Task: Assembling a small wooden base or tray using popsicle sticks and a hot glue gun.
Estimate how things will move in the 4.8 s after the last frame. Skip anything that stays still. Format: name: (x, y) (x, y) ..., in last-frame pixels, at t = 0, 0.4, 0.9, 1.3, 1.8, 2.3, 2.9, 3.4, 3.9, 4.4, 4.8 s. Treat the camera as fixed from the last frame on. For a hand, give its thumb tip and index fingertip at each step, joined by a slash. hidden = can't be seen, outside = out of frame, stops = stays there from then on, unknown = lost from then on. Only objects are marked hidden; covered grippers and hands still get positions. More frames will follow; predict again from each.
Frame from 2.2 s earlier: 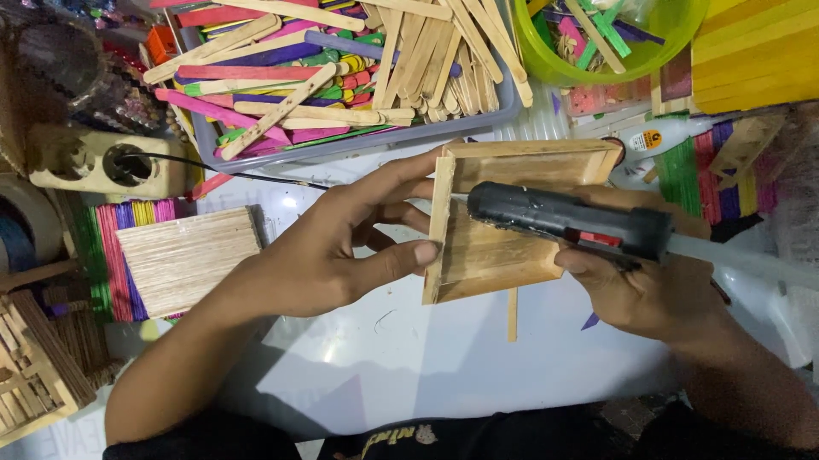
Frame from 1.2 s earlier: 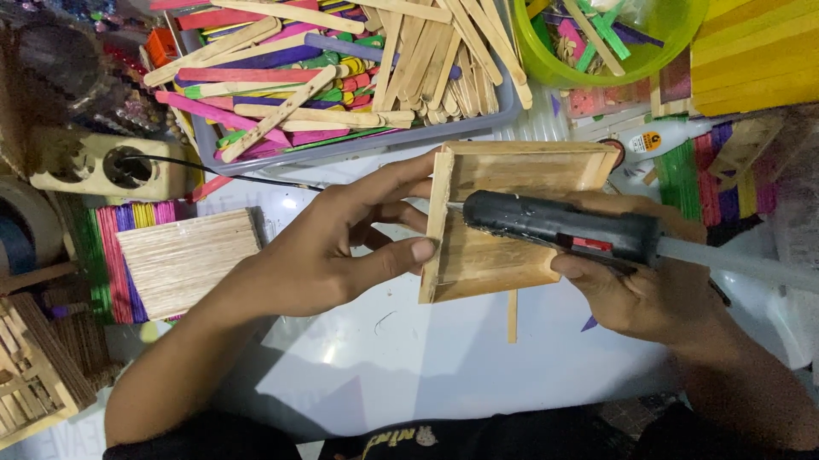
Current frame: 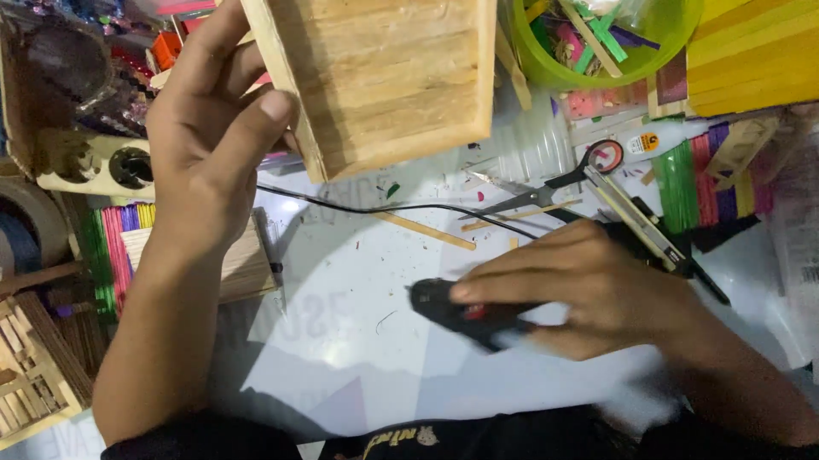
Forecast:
wooden popsicle-stick tray: (388, 64) (401, 67) (473, 154) (548, 166) (509, 185) (506, 243) (454, 305) (369, 180) (359, 171) (379, 172) (387, 188)
black hot glue gun: (476, 313) (418, 314) (428, 312) stops
trimmed plain wooden stick: (513, 244) (513, 244) (513, 244) (513, 244) (513, 244) (513, 244) (513, 244) (513, 244) (513, 244) (554, 297) (482, 222)
left hand: (280, 96)/outside (310, 121)/(271, 13) (369, 166)/(363, 72) (234, 76)/(269, 115) (293, 117)/(311, 102) (427, 303)/(460, 255) (423, 397)/(486, 233) (364, 282)/(375, 109) (361, 260)/(361, 84) (389, 273)/(383, 98) (401, 296)/(407, 134)
right hand: (505, 318)/(473, 293) (471, 301)/(417, 326) (545, 204)/(546, 154) (567, 192)/(606, 173) (562, 239)/(593, 172) (559, 246)/(556, 190) (505, 258)/(518, 178) (564, 263)/(540, 245) (570, 291)/(519, 300) (558, 314)/(558, 304) (478, 250)/(484, 201)

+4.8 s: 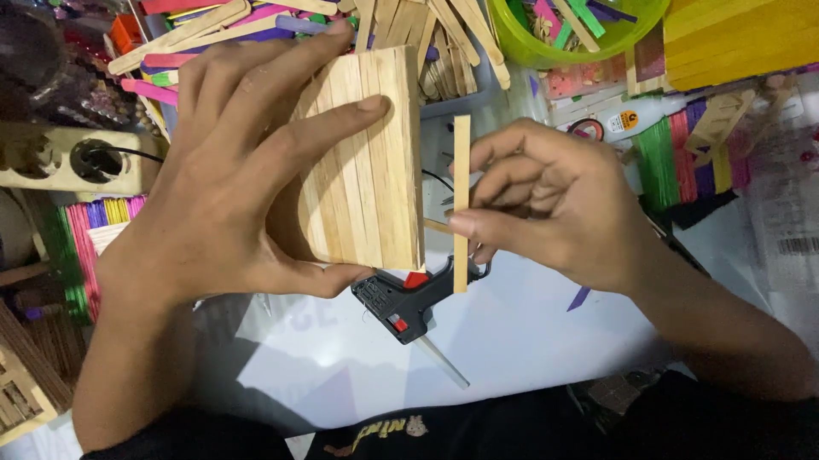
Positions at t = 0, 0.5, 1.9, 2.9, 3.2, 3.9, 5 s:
wooden popsicle-stick tray: (358, 169) (371, 170) (384, 183) stops
trimmed plain wooden stick: (461, 203) (443, 189) (435, 190) stops
left hand: (378, 281)/(377, 110) (390, 270)/(394, 125) (398, 258)/(427, 157) (401, 262)/(430, 158) (406, 263)/(429, 159) (403, 263)/(427, 157) (409, 255)/(428, 155)
right hand: (457, 232)/(463, 181) (439, 215)/(447, 161) (437, 216)/(436, 176) (437, 211)/(444, 183) (434, 217)/(441, 185) (438, 231)/(442, 189) (438, 216)/(445, 186)

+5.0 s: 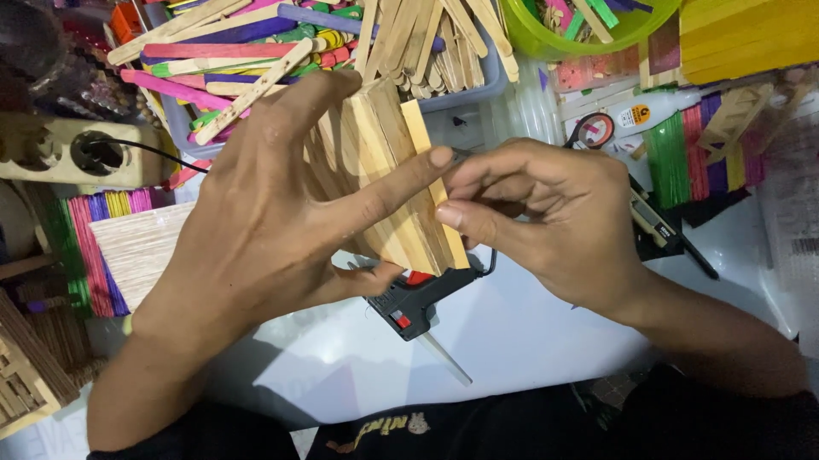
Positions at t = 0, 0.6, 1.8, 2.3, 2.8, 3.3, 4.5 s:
wooden popsicle-stick tray: (381, 179) (384, 179) (392, 181) (395, 182) (395, 182) (390, 182) (368, 308)
trimmed plain wooden stick: (435, 185) (439, 187) (442, 189) (444, 188) (443, 190) (444, 193) (465, 219)
left hand: (413, 255)/(433, 153) (416, 256)/(438, 159) (413, 251)/(444, 168) (420, 286)/(454, 166) (414, 289)/(455, 172) (411, 285)/(453, 176) (250, 347)/(437, 206)
right hand: (443, 215)/(450, 185) (442, 217)/(453, 189) (441, 216)/(456, 195) (446, 221)/(453, 194) (449, 220)/(459, 196) (449, 224)/(461, 198) (478, 257)/(514, 253)

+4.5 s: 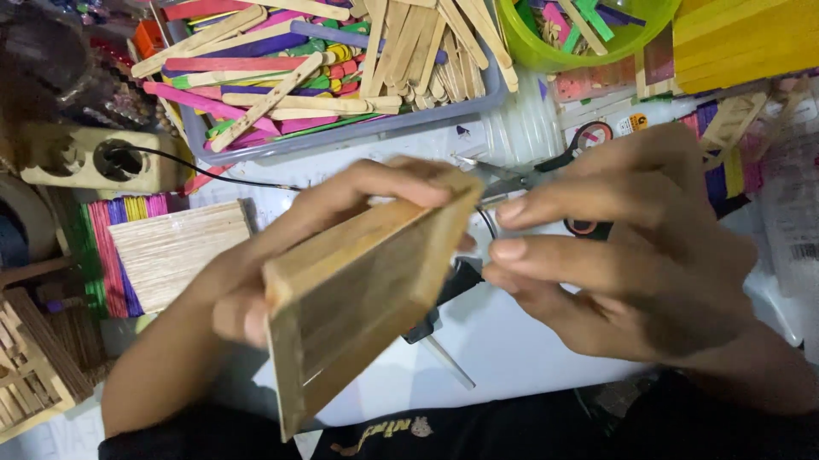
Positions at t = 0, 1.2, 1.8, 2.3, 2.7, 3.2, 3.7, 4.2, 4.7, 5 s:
wooden popsicle-stick tray: (369, 296) (412, 307) (408, 283) (420, 231) (437, 239) (423, 243) stops
trimmed plain wooden stick: (458, 215) (455, 238) (460, 229) (485, 193) (483, 188) (463, 194) stops
left hand: (262, 325)/(434, 205) (361, 263)/(438, 251) (374, 227)/(471, 237) (310, 98)/(356, 135) (397, 209)/(394, 97) (407, 188)/(421, 173) (424, 191)/(428, 174) (419, 186)/(428, 174) (419, 191)/(427, 174) (420, 190)/(424, 167)
right hand: (474, 256)/(506, 250) (459, 255)/(459, 222) (463, 246)/(467, 217) (483, 210)/(494, 176) (474, 199)/(480, 168) (446, 198)/(451, 178) stops

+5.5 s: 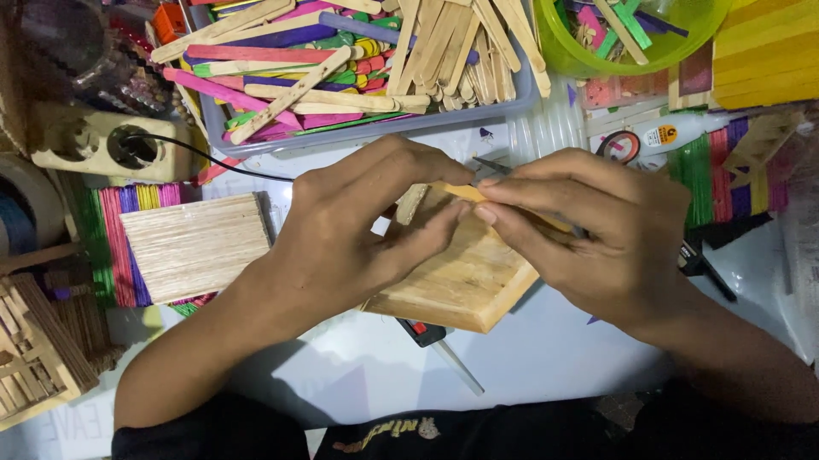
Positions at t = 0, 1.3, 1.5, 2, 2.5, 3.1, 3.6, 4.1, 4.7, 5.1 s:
wooden popsicle-stick tray: (458, 256) (455, 256) (456, 256) (453, 257) (479, 222) (487, 219) (471, 250) (466, 249) stops
trimmed plain wooden stick: (499, 204) (496, 209) (498, 208) (498, 208) (531, 169) (542, 166) (510, 203) (499, 199) stops
left hand: (462, 205)/(465, 178) (461, 206)/(464, 189) (461, 208)/(466, 186) (441, 192)/(449, 160) (33, 144)/(146, 205) (140, 70)/(192, 108) (468, 222)/(484, 165) (463, 202)/(467, 175) (459, 199)/(460, 176) (463, 199)/(461, 177)
right hand: (477, 203)/(484, 184) (482, 207)/(487, 195) (485, 205)/(492, 194) (482, 207)/(492, 188) (523, 160)/(537, 154) (535, 156)/(550, 149) (488, 200)/(497, 181) (485, 201)/(483, 184) stops

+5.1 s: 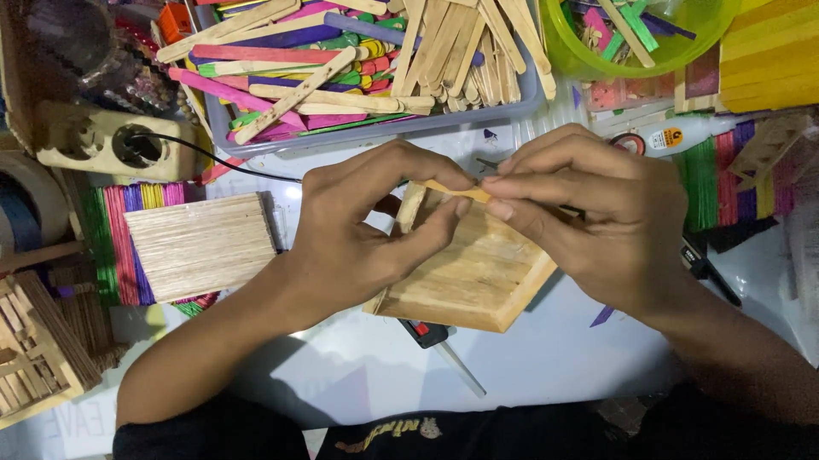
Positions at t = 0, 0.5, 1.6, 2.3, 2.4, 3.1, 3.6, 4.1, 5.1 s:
wooden popsicle-stick tray: (468, 256) (475, 261) (474, 259) (464, 254) (463, 253) (446, 241) (393, 207) (378, 191) (399, 251)
black hot glue gun: (427, 330) (427, 330) (427, 330) (427, 330) (427, 330) (427, 330) (427, 330) (432, 309) (598, 274)
trimmed plain wooden stick: (502, 201) (506, 203) (506, 207) (499, 201) (496, 199) (477, 183) (410, 138) (390, 115) (447, 201)
left hand: (467, 201)/(465, 179) (470, 208)/(469, 181) (475, 213)/(468, 178) (463, 212)/(458, 180) (459, 209)/(451, 177) (439, 191)/(423, 160) (367, 140)/(332, 112) (343, 115)/(309, 88) (420, 197)/(418, 185)
right hand: (489, 201)/(487, 185) (490, 205)/(488, 182) (497, 202)/(494, 193) (523, 199)/(505, 179) (534, 192)/(517, 174) (545, 209)/(552, 163) (523, 292)/(458, 278) (515, 295)/(434, 282) (592, 277)/(548, 265)

